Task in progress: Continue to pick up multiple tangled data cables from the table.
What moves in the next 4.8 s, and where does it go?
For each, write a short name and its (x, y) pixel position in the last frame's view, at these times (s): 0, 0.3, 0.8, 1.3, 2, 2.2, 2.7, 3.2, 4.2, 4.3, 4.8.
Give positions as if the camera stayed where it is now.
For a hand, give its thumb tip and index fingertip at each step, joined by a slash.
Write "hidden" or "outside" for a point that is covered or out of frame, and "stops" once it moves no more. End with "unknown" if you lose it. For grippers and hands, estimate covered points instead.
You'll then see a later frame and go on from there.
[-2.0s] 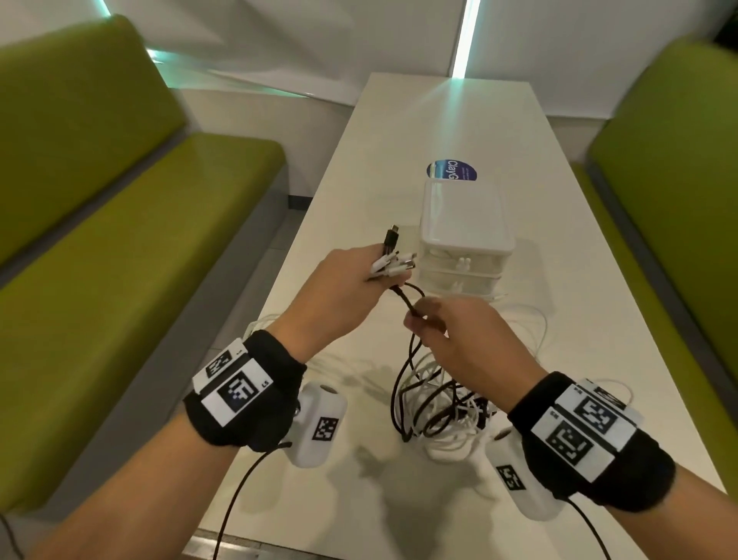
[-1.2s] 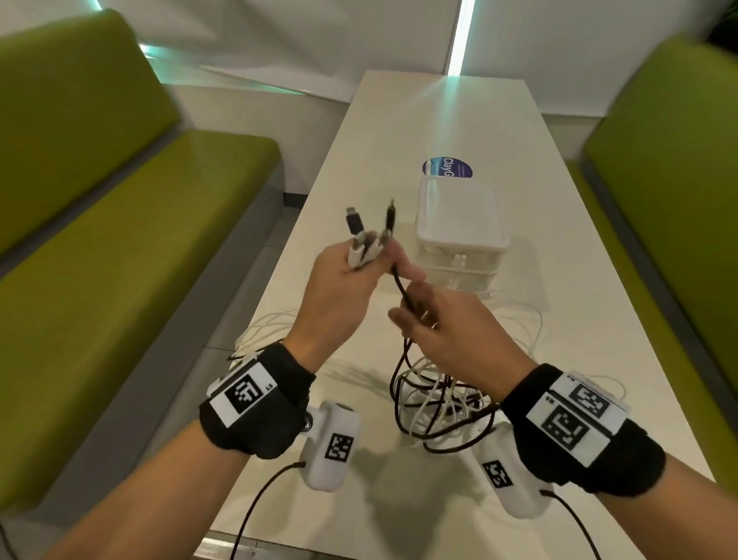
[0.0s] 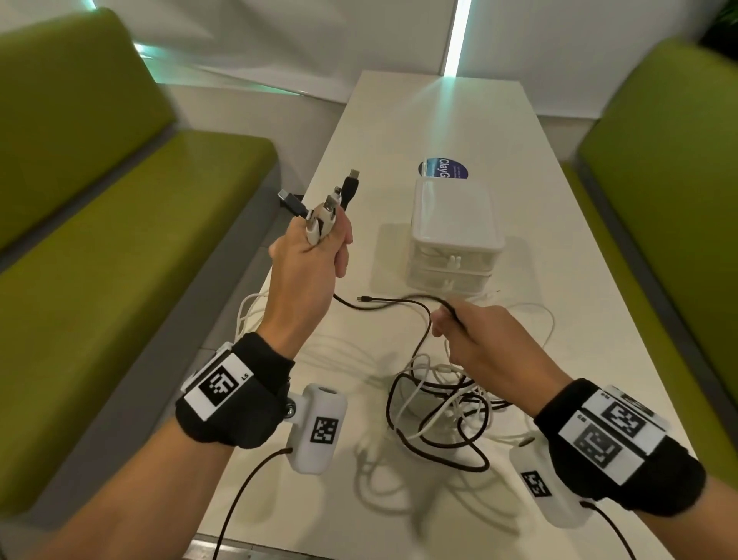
bundle of black and white data cables: (322, 217) (352, 243) (397, 285) (410, 274) (428, 321) (423, 314) (312, 210) (292, 215) (352, 267) (306, 239) (392, 305)
tangle of white data cables: (444, 404) (446, 405) (443, 410) (449, 414) (440, 419) (437, 414) (422, 371) (420, 382) (413, 378) (450, 417) (434, 398)
black data cable: (415, 298) (412, 315) (415, 341) (436, 311) (396, 401) (397, 401) (385, 265) (384, 270) (402, 319) (381, 299) (423, 321)
black USB cable: (424, 329) (425, 332) hidden hidden hidden hidden (410, 285) (443, 298) (434, 301) (426, 311) (422, 306)
left hand: (334, 211)/(347, 243) (393, 255)/(378, 263) (416, 279)/(431, 294) (409, 280)/(421, 308) (402, 325)/(424, 320) (394, 312)/(408, 321) (325, 212)/(351, 225) (305, 211)/(331, 204) (346, 264)/(364, 275) (316, 240)/(337, 252) (380, 305)/(420, 277)
right hand: (439, 309)/(437, 332) (440, 308)/(438, 331) (436, 309)/(434, 325) (425, 314)/(436, 333) (445, 335)/(445, 346) (422, 321)/(431, 332) (420, 315)/(435, 336) (421, 337)/(456, 369) (426, 364)/(429, 369) (430, 369)/(433, 378) (429, 350)/(432, 354)

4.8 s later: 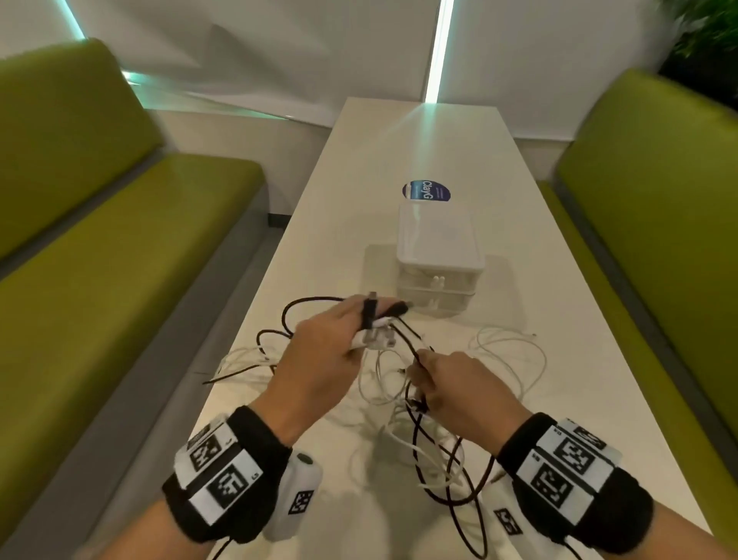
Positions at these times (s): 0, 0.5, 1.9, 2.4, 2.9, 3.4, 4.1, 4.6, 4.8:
bundle of black and white data cables: (376, 329) (346, 298) (401, 362) (346, 315) (329, 309) (407, 381) (313, 286) (300, 333) (325, 357)
tangle of white data cables: (421, 421) (403, 413) (418, 421) (407, 389) (421, 413) (429, 431) (428, 419) (424, 416) (412, 433)
black data cable: (407, 344) (388, 338) (322, 308) (383, 347) (387, 338) (325, 317) (371, 348) (356, 356) (358, 355)
black USB cable: (406, 328) (403, 322) hidden (449, 321) (412, 327) (378, 332) hidden hidden hidden
left hand: (364, 330)/(403, 301) (340, 301)/(352, 327) (377, 367)/(388, 370) (330, 322)/(346, 337) (324, 314)/(340, 329) (391, 382)/(396, 390) (321, 284)/(328, 299) (314, 322)/(330, 308) (320, 363)/(330, 379)
right hand: (414, 372)/(417, 376) (399, 373)/(403, 378) (411, 382)/(414, 383) (402, 372)/(396, 372) (404, 391)/(412, 383) (421, 388)/(409, 384) (411, 400)/(415, 413) (390, 356)/(390, 370) (367, 346)/(356, 338)

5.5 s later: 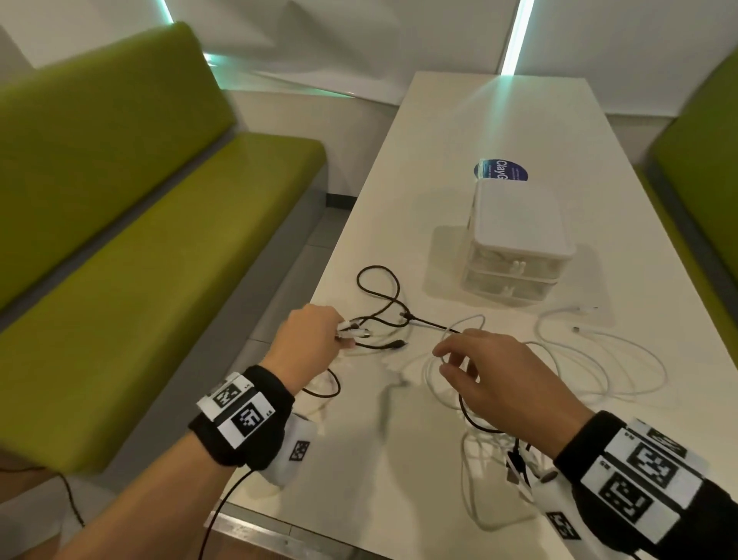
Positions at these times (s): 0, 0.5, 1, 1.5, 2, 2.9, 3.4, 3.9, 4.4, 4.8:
bundle of black and white data cables: (354, 331) (252, 306) (253, 258) (392, 283) (419, 320) (416, 291) (409, 283) (428, 306) (435, 333) (439, 343)
black data cable: (378, 294) (310, 272) (255, 340) hidden hidden hidden hidden hidden hidden hidden
black USB cable: (436, 327) (436, 327) (436, 327) (436, 327) (456, 341) (469, 397) (469, 366) (455, 370) (451, 424) (446, 434)
left hand: (352, 335)/(337, 337) (239, 307)/(225, 312) (247, 268)/(233, 280) (384, 288)/(395, 301) (412, 328)/(402, 326) (435, 316)/(434, 320) (437, 269)/(458, 299) (455, 300)/(452, 329) (441, 344)/(444, 365) (443, 346)/(444, 365)
right hand: (439, 362)/(427, 351) (428, 367)/(418, 360) (442, 370)/(431, 363) (451, 372)/(438, 366) (469, 374)/(456, 373) (436, 334)/(430, 323) (456, 294)/(455, 333) (462, 298)/(475, 253) (456, 300)/(443, 263) (443, 299)/(431, 311)

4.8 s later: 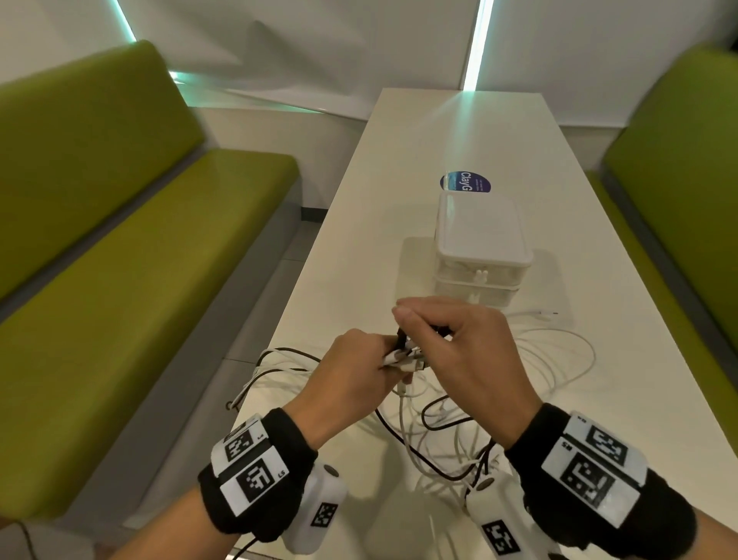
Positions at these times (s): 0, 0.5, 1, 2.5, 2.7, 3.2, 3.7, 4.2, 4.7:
bundle of black and white data cables: (404, 356) (391, 355) (387, 330) (324, 279) (334, 313) (426, 358) (389, 319) (288, 254) (384, 329)
tangle of white data cables: (444, 421) (444, 421) (444, 421) (438, 382) (437, 381) (461, 411) (445, 390) (455, 394) (458, 415)
black USB cable: (409, 448) (410, 455) (406, 454) (406, 307) (413, 298) (430, 397) (432, 329) (383, 303) (418, 357)
left hand: (408, 359)/(409, 378) (397, 356)/(390, 381) (420, 342)/(382, 363) (331, 270)/(339, 258) (345, 294)/(344, 247) (397, 368)/(444, 329) (386, 321)/(389, 327) (312, 241)/(324, 268) (365, 330)/(404, 278)
right hand: (403, 313)/(392, 326) (398, 325)/(374, 310) (416, 321)/(424, 267) (468, 380)/(478, 390) (469, 357)/(478, 372) (449, 376)/(458, 378) (436, 343)/(446, 350) (434, 377)/(449, 396) (436, 365)/(442, 374)

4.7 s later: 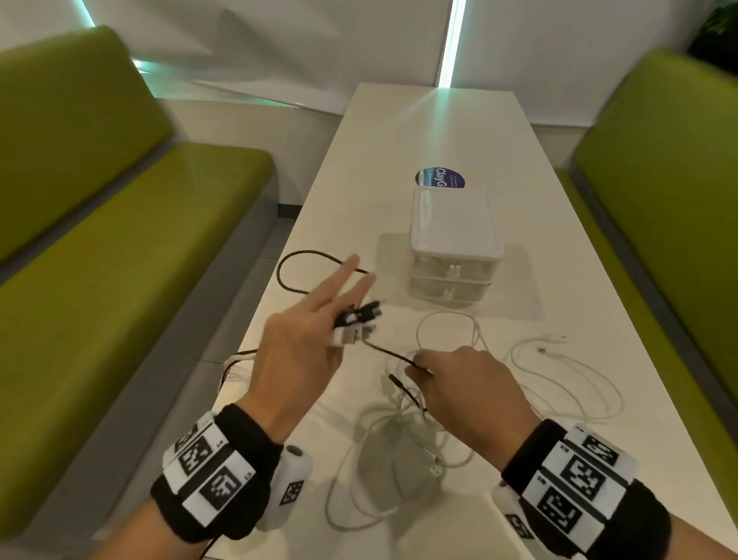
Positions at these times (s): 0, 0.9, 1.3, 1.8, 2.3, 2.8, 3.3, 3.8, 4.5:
bundle of black and white data cables: (355, 326) (276, 289) (264, 292) (262, 293) (362, 346) (275, 283) (342, 318) (319, 285) (341, 323)
tangle of white data cables: (427, 410) (413, 367) (409, 367) (425, 378) (406, 392) (395, 383) (416, 395) (415, 363) (433, 422)
black USB cable: (390, 353) (369, 315) (357, 321) (344, 319) (282, 324) (358, 311) (397, 325) (379, 303) (384, 358)
left hand: (337, 327)/(375, 274) (291, 282)/(306, 307) (282, 284)/(293, 305) (283, 273)/(299, 291) (370, 351)/(369, 343) (296, 274)/(316, 279) (354, 306)/(372, 278) (327, 280)/(349, 281) (364, 318)/(358, 331)
right hand: (409, 361)/(415, 369) (453, 345)/(437, 310) (457, 363)/(429, 364) (381, 359)/(380, 360) (381, 342)/(393, 361) (390, 363)/(403, 372) (420, 337)/(403, 342) (405, 356)/(415, 354) (443, 324)/(433, 311)

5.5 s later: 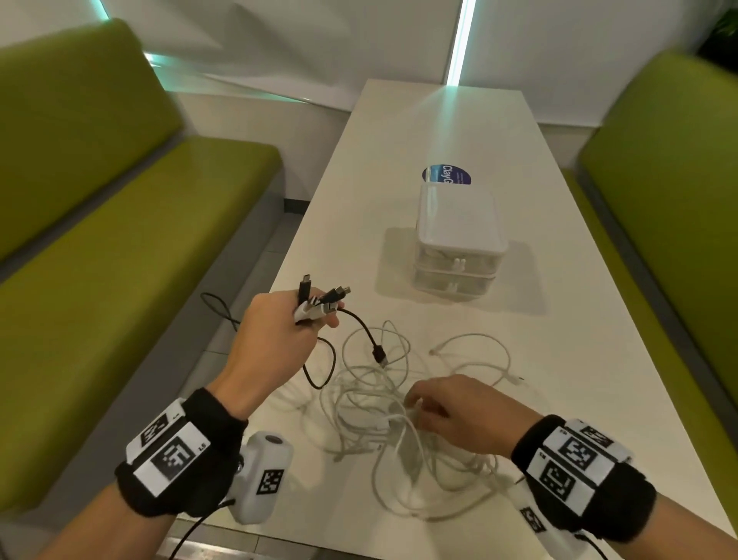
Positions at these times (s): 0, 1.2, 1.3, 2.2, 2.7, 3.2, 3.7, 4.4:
bundle of black and white data cables: (316, 306) (159, 261) (197, 265) (357, 358) (359, 359) (358, 350) (287, 303) (362, 322)
tangle of white data cables: (398, 416) (373, 401) (373, 401) (416, 386) (409, 377) (429, 396) (411, 378) (421, 396)
left hand: (321, 310)/(335, 324) (144, 266)/(147, 284) (186, 264)/(189, 280) (351, 368)/(367, 365) (350, 368)/(362, 365) (360, 358)/(373, 352) (329, 295)/(320, 328) (408, 333)/(376, 353)
right hand: (408, 413)/(401, 402) (312, 333)/(309, 336) (327, 330)/(323, 334) (408, 421)/(402, 418) (397, 394)/(390, 374) (371, 360)/(364, 341) (361, 390)/(393, 406) (393, 352)/(416, 363)

